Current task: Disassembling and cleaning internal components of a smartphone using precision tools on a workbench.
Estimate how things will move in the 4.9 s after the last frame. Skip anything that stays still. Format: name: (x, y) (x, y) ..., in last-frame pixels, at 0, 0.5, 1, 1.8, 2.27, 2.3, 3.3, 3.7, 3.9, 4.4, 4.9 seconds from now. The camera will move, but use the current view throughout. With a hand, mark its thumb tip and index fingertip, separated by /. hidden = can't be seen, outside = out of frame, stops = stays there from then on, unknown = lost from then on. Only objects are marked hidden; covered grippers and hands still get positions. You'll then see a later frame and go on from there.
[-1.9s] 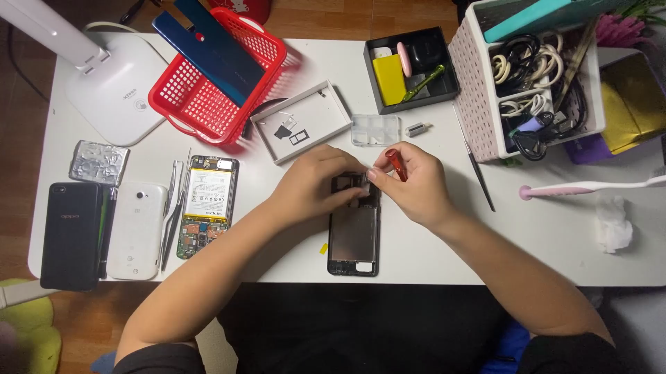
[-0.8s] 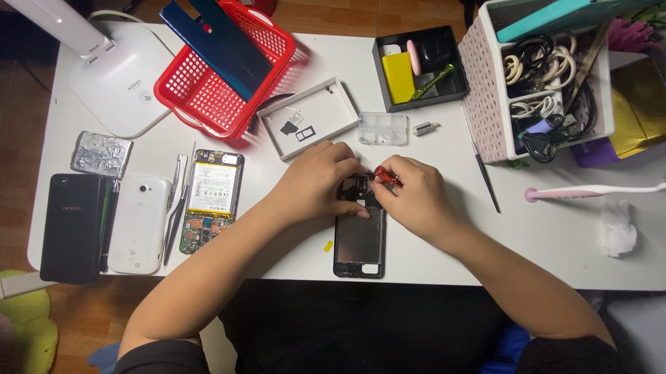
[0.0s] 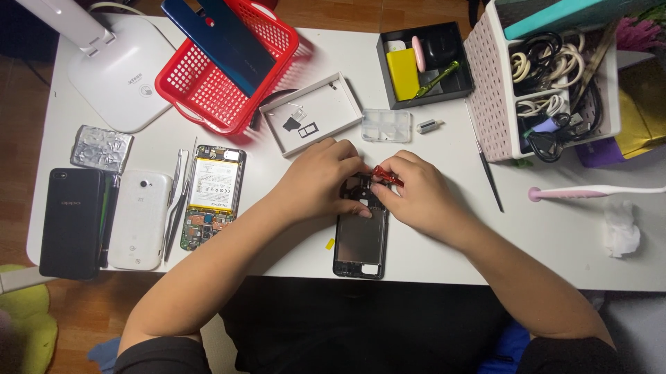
red precision screwdriver: (386, 176) (387, 178) (385, 178) (391, 173) (417, 154) (424, 151) (419, 134) (421, 133) (429, 133) (415, 144) (413, 146)
left hand: (366, 218)/(362, 172) (366, 218)/(360, 172) (367, 217)/(363, 175) (365, 215)/(361, 173) (369, 213)/(368, 169) (370, 213)/(370, 168) (368, 196)/(376, 183) (368, 195)/(377, 183) (368, 179)/(373, 162) (357, 178)/(358, 162) (354, 174)/(355, 166)
right hand: (380, 187)/(379, 178) (384, 183)/(380, 179) (379, 181)/(377, 178) (382, 186)/(382, 177) (404, 150)/(406, 153) (411, 145)/(412, 150) (424, 130)/(421, 131) (427, 128)/(423, 129) (441, 130)/(435, 130) (436, 126)/(421, 135) (428, 127)/(414, 139)

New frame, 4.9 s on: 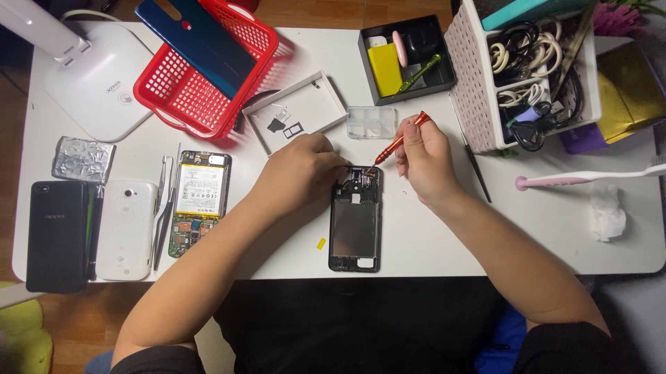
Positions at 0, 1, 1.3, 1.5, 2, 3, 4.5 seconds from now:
red precision screwdriver: (399, 141) (401, 142) (401, 141) (397, 148) (394, 150) (375, 164) (388, 161)
left hand: (340, 172)/(341, 165) (356, 183)/(364, 177) (357, 187)/(358, 181) (363, 199)/(364, 190) (361, 201)/(363, 189) (362, 205)/(358, 195) (362, 207)/(360, 196)
right hand: (412, 122)/(399, 135) (416, 122)/(403, 133) (418, 123)/(405, 135) (410, 130)/(398, 142) (403, 137)/(393, 148) (380, 160)/(369, 135) (376, 163)/(373, 134)

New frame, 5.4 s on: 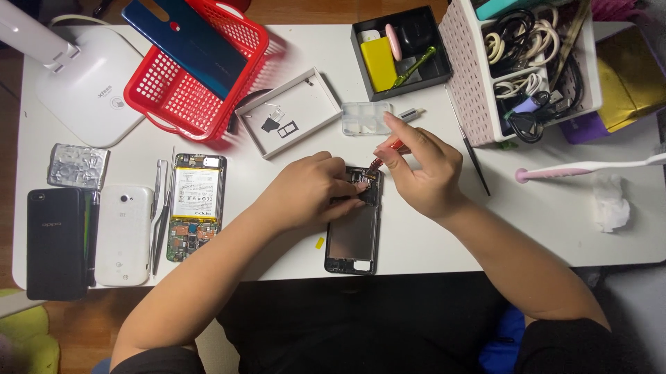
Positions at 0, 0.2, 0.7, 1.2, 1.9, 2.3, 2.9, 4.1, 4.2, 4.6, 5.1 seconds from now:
red precision screwdriver: (387, 152) (390, 149) (388, 151) (376, 162) (384, 158) (377, 157) (373, 157) (381, 161) (375, 161) stops
right hand: (380, 145)/(388, 114) (390, 139)/(399, 108) (385, 142)/(393, 112) (374, 154)/(363, 136) (369, 164)/(367, 128) (375, 159)/(362, 125) (370, 158)/(366, 134) (369, 165)/(372, 142) (359, 171)/(368, 130) (361, 170)/(366, 132) (365, 157)/(360, 138)

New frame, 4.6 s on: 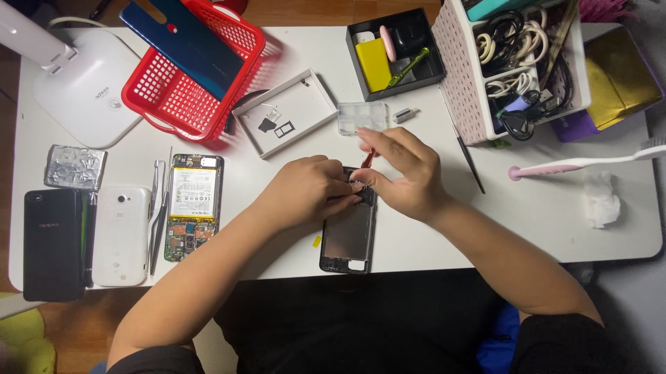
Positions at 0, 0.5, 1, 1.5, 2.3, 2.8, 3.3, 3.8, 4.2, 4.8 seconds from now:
right hand: (358, 168)/(361, 130) (361, 155)/(356, 136) (365, 165)/(363, 149) (373, 154)/(360, 133) (374, 153)/(364, 133) (374, 152)/(360, 134) (376, 154)/(363, 135) (376, 153)/(363, 132) (373, 155)/(366, 136) (370, 157)/(363, 132)

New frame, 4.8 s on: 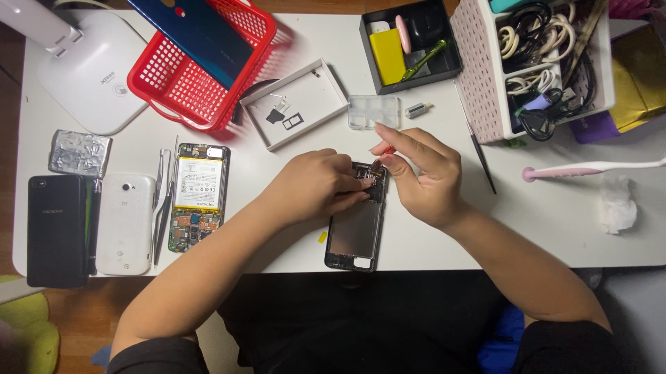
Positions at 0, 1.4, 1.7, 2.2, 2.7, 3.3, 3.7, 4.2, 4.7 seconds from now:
red precision screwdriver: (383, 156) (392, 153) (389, 150) (391, 146) (387, 147) (396, 148) (411, 136) (409, 124) (405, 119)
black phone frame: (356, 217) (363, 217) (366, 213) (367, 212) (367, 213) (367, 215) (370, 216) (361, 207) (388, 194)
left hand: (363, 197)/(359, 190) (369, 196)/(366, 188) (369, 190)/(366, 182) (371, 190)/(367, 181) (371, 190)/(367, 183) (367, 192)/(367, 183) (366, 194)/(365, 185) (355, 181)/(359, 169) (349, 174)/(349, 165)
right hand: (382, 153)/(376, 128) (381, 156)/(381, 128) (389, 144)/(388, 111) (380, 145)/(384, 119) (377, 147)/(374, 124) (374, 142)/(387, 119) (391, 128)/(405, 104) (422, 114)/(404, 124) (412, 111)/(403, 119)

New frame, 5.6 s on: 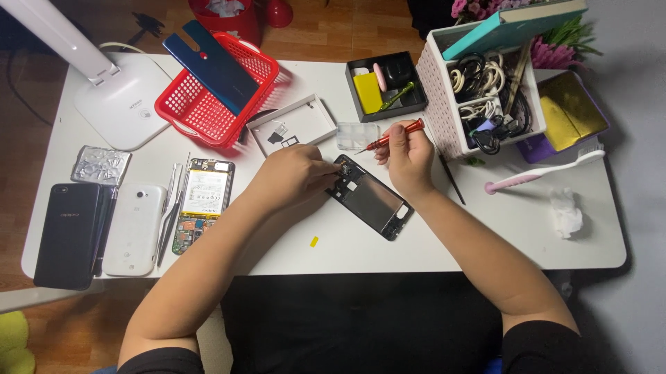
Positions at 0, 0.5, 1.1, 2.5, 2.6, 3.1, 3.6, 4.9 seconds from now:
red precision screwdriver: (389, 137) (379, 142) (378, 145) (373, 147) (368, 150) (365, 152) (362, 164) (362, 163)
black phone frame: (368, 197) (369, 198) (370, 198) (369, 200) (369, 201) (369, 203) (372, 209) (373, 211)
left hand: (331, 179)/(335, 170) (333, 180)/(337, 172) (332, 180)/(338, 171) (332, 183)/(338, 173) (331, 182)/(337, 173) (334, 184)/(336, 177) (338, 190)/(342, 180) (338, 191)/(342, 180)
right hand: (400, 126)/(387, 138) (382, 128)/(376, 145) (379, 129)/(375, 146) (358, 152)/(380, 109) (356, 154)/(364, 119) (356, 157)/(352, 130) (363, 155)/(353, 130) (363, 161)/(353, 142)

